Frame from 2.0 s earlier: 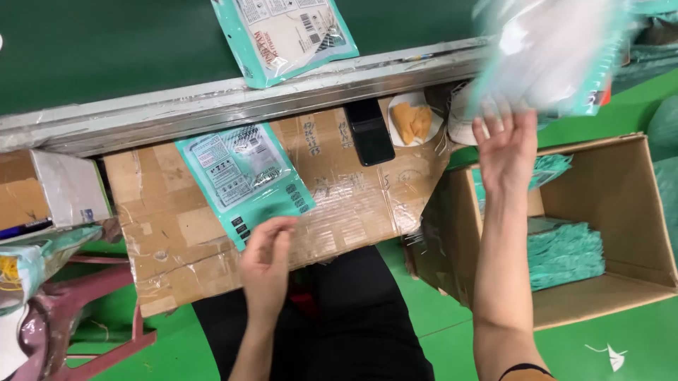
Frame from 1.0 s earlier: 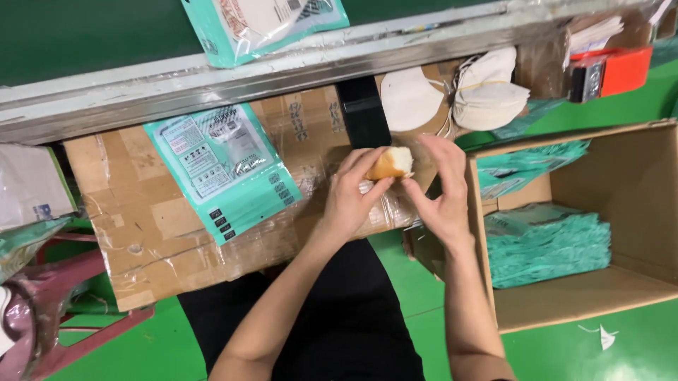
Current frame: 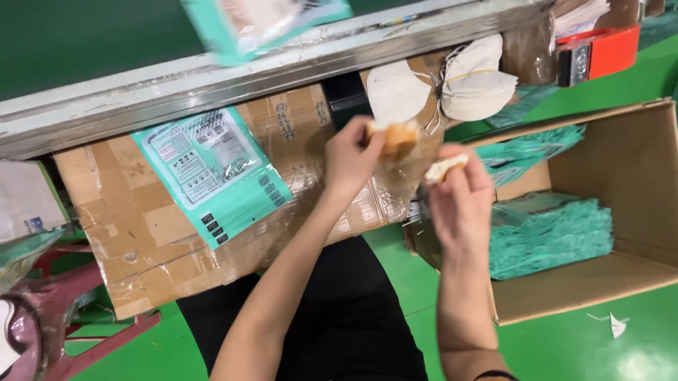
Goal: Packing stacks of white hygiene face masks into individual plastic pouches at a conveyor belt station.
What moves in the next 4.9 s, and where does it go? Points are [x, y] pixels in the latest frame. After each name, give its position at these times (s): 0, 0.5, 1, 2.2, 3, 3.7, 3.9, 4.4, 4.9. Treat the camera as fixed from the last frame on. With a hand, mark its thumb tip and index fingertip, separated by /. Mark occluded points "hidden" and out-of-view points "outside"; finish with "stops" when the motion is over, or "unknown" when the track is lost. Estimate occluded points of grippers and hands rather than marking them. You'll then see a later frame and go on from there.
piece of bread roll: [395, 138] [426, 83] [413, 108] stops
stack of white face masks: hidden outside outside [338, 209] [314, 185] [292, 223] [297, 225] [276, 205] hidden
teal plastic mask pouch: [212, 173] [212, 173] [212, 173] [212, 173] [213, 176] [256, 189] [257, 170] [220, 193] [256, 275]
left hand: [380, 133]/[376, 123] [415, 110]/[413, 82] [84, 14]/outside [339, 246]/[296, 179] [236, 209]/[240, 197] [274, 237]/[275, 232] [253, 250]/[214, 242] [260, 227]/[251, 209] [275, 289]/[248, 258]

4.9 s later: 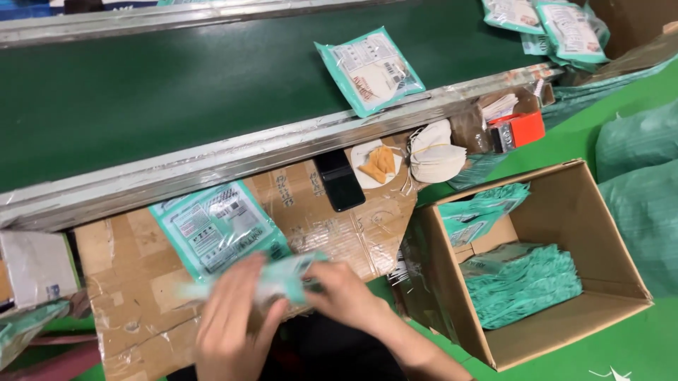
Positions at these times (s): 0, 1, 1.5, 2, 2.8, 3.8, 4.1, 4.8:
filled teal mask pouch: [370, 71] [370, 71] [370, 71] [370, 71] [428, 39] hidden hidden hidden
teal plastic mask pouch: [265, 280] [284, 305] [509, 38] hidden hidden hidden hidden hidden
stack of empty teal pouches: [219, 233] [219, 233] [219, 233] [219, 233] [219, 233] [219, 233] [219, 233] [191, 241]
teal plastic mask pouch: [219, 230] [219, 230] [219, 230] [219, 230] [219, 230] [219, 230] [219, 230] [185, 241]
left hand: [282, 292]/[259, 261] [271, 299]/[271, 292] [260, 295]/[261, 282] [337, 310]/[336, 295] [340, 304]/[341, 298] unknown
right hand: [299, 292]/[296, 273] [299, 288]/[304, 284] [429, 154]/[417, 139] [392, 145]/[393, 128] [464, 37]/[446, 46] [304, 277]/[290, 273] [306, 263]/[297, 262] [239, 252]/[244, 212]

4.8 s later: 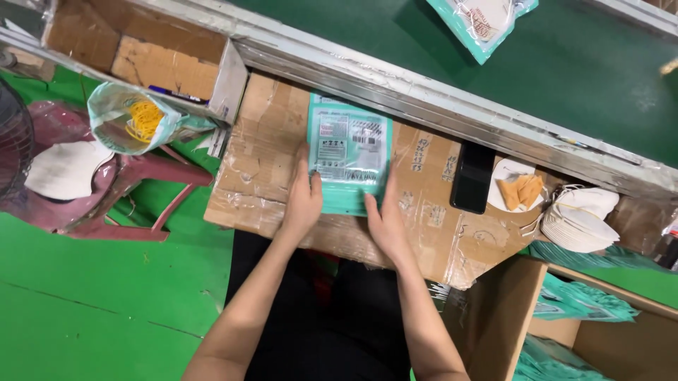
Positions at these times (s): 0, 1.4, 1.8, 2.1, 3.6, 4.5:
stack of white face masks: hidden outside [426, 90] [484, 240] [382, 211] [396, 201]
teal plastic mask pouch: [349, 153] [350, 164] [350, 164] [350, 164] [361, 155] [363, 139]
left hand: [315, 173]/[305, 142] [360, 44]/outside [429, 141]/[456, 113] [444, 268]/[456, 182] [363, 200]/[369, 192] [378, 202]/[373, 186]
right hand: [369, 192]/[396, 162] [414, 191]/[415, 170] [475, 209]/[524, 180] [473, 246]/[482, 233] [398, 208]/[412, 193] [408, 221]/[404, 207]

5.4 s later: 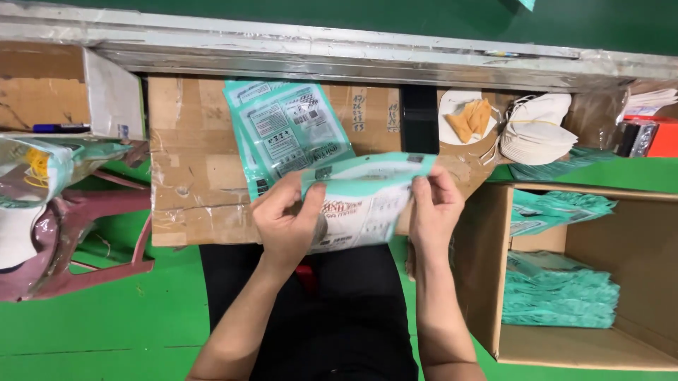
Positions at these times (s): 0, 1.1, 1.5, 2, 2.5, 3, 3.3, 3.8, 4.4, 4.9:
stack of white face masks: hidden outside outside [428, 212] [421, 214] [419, 202] [364, 195] [339, 210] [341, 187] hidden
teal plastic mask pouch: [295, 133] [295, 133] [295, 133] [295, 133] [295, 133] [295, 133] [292, 150] [306, 154] [283, 138] [348, 196]
left hand: [319, 184]/[316, 173] [348, 186]/[343, 178] outside [416, 213]/[437, 189] [411, 246]/[396, 170] [385, 221]/[376, 178] [318, 190]/[321, 182] [322, 182]/[322, 174] [322, 188]/[313, 177] [378, 237]/[383, 208]
right hand: [416, 179]/[418, 170] [374, 203]/[370, 177] [570, 129]/[580, 104] [416, 190]/[425, 167] [400, 230]/[448, 185] [435, 204]/[443, 184] [390, 182]/[390, 166] [347, 195]/[355, 188] [362, 203]/[360, 189] [377, 211]/[384, 195]

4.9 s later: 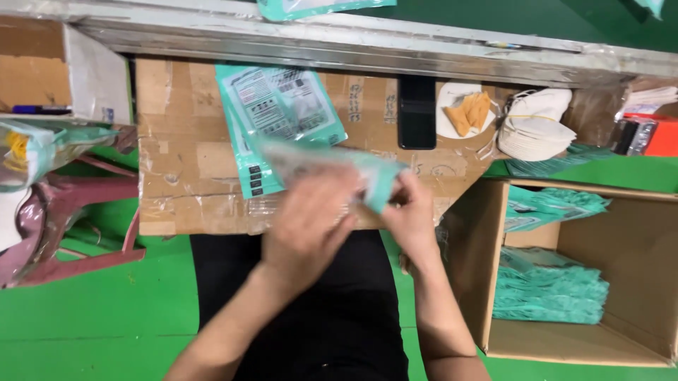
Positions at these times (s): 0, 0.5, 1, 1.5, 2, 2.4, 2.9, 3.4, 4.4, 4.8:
piece of bread roll: [467, 112] [467, 112] [467, 112] [467, 112] [466, 112] [425, 188] [421, 221] [385, 212] [421, 218] [420, 218]
teal plastic mask pouch: [331, 175] [357, 218] [353, 219] [431, 162] hidden hidden hidden hidden hidden hidden
left hand: [361, 216]/[365, 185] [311, 195]/[313, 186] [331, 203]/[331, 199] [295, 175]/[302, 164] [371, 216]/[378, 210] [412, 205]/[405, 160] [407, 228]/[407, 206] [369, 206]/[370, 191] [407, 238]/[405, 201] [412, 231]/[412, 205]
right hand: [364, 193]/[372, 177] [413, 187]/[413, 178] [391, 192]/[390, 187] [453, 155]/[451, 141] [459, 120]/[489, 102] [417, 209]/[435, 168] [419, 228]/[422, 216] [492, 224]/[491, 220] [419, 242]/[423, 220] [415, 234]/[420, 222]

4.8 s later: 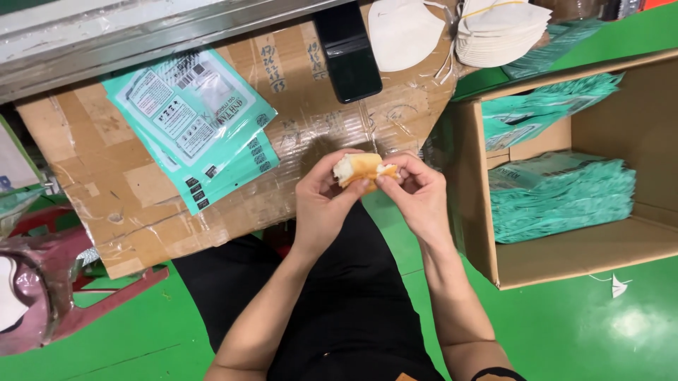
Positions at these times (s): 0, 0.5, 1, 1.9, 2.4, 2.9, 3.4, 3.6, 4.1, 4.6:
piece of bread roll: [360, 169] [370, 85] [434, 12] [394, 40] stops
small torn bread morsel: [389, 170] [474, 132] [436, 155] hidden hidden hidden hidden hidden hidden hidden
stack of white face masks: hidden hidden hidden outside outside [314, 175] [328, 165] [348, 148] [275, 125] [281, 162]
teal plastic mask pouch: [194, 110] [194, 110] [194, 110] [194, 110] [194, 110] [194, 110] [194, 110] [194, 110] [181, 92] [192, 116]
left hand: [367, 181]/[360, 152] [369, 97]/[357, 66] [431, 31]/outside [93, 42]/outside outside [304, 206]/[201, 124] [342, 170]/[311, 121] [335, 168]/[299, 109] [236, 126]/[232, 111] [257, 173]/[253, 167]
right hand: [377, 181]/[379, 166] [476, 138]/[477, 123] [437, 163]/[436, 141] [319, 323]/[302, 307] [298, 162]/[287, 126] [338, 173]/[355, 108] [321, 191]/[334, 142] [371, 148]/[369, 124] [303, 104]/[299, 90] [292, 138]/[294, 124]

